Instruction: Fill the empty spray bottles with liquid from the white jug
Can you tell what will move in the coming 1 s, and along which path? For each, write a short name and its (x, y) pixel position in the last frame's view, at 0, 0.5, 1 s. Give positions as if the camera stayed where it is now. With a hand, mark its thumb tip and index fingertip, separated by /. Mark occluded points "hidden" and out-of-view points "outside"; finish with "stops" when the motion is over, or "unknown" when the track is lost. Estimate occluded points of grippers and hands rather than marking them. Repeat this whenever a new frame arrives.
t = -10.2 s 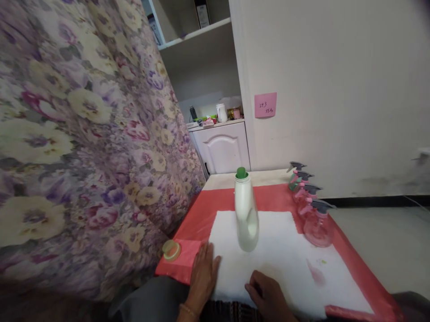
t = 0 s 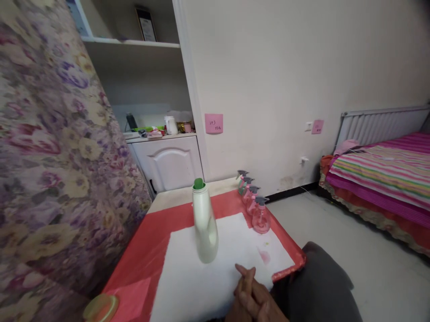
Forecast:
right hand: (246, 296)/(238, 269) (256, 269)/(259, 233) (267, 255)/(270, 217)

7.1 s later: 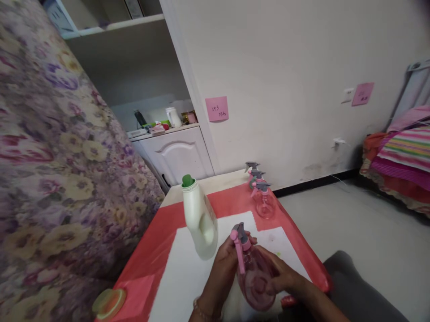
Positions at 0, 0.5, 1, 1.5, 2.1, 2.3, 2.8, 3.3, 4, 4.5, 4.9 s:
clear pink spray bottle: (257, 281) (256, 279) (257, 277) (254, 277) (253, 275) (253, 275) (254, 278) (254, 279) (254, 278) (254, 278) (253, 267)
grey and pink spray head with tube: (241, 236) (240, 237) (241, 235) (227, 229) (201, 233) (212, 240) (209, 240) (118, 247) (139, 255) (139, 259) (138, 262)
left hand: (244, 244)/(248, 235) (243, 248)/(244, 235) (244, 250)/(244, 237) (234, 246)/(229, 234) (212, 247)/(202, 235) (223, 252)/(212, 240) (219, 253)/(209, 242) (136, 249)/(126, 248) (138, 251)/(138, 251) unknown
right hand: (270, 298)/(246, 253) (265, 298)/(245, 251) (262, 296)/(246, 250) (261, 301)/(245, 254) (260, 297)/(245, 252) (260, 296)/(246, 253) (260, 297)/(245, 254) (260, 296)/(246, 255) (257, 295)/(244, 255) (257, 294)/(245, 255) (255, 284)/(249, 247)

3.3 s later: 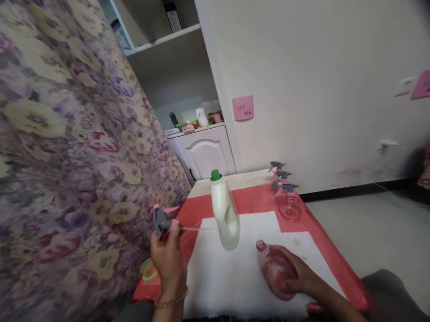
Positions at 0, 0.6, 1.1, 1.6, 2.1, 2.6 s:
clear pink spray bottle: (277, 272) (277, 272) (277, 272) (276, 261) (276, 263) (271, 258)
grey and pink spray head with tube: (162, 222) (172, 233) (172, 236) stops
right hand: (284, 289)/(270, 249) (281, 287)/(267, 249) (281, 287)/(268, 249) (279, 277)/(272, 242) (281, 282)/(275, 243) (270, 277)/(272, 241)

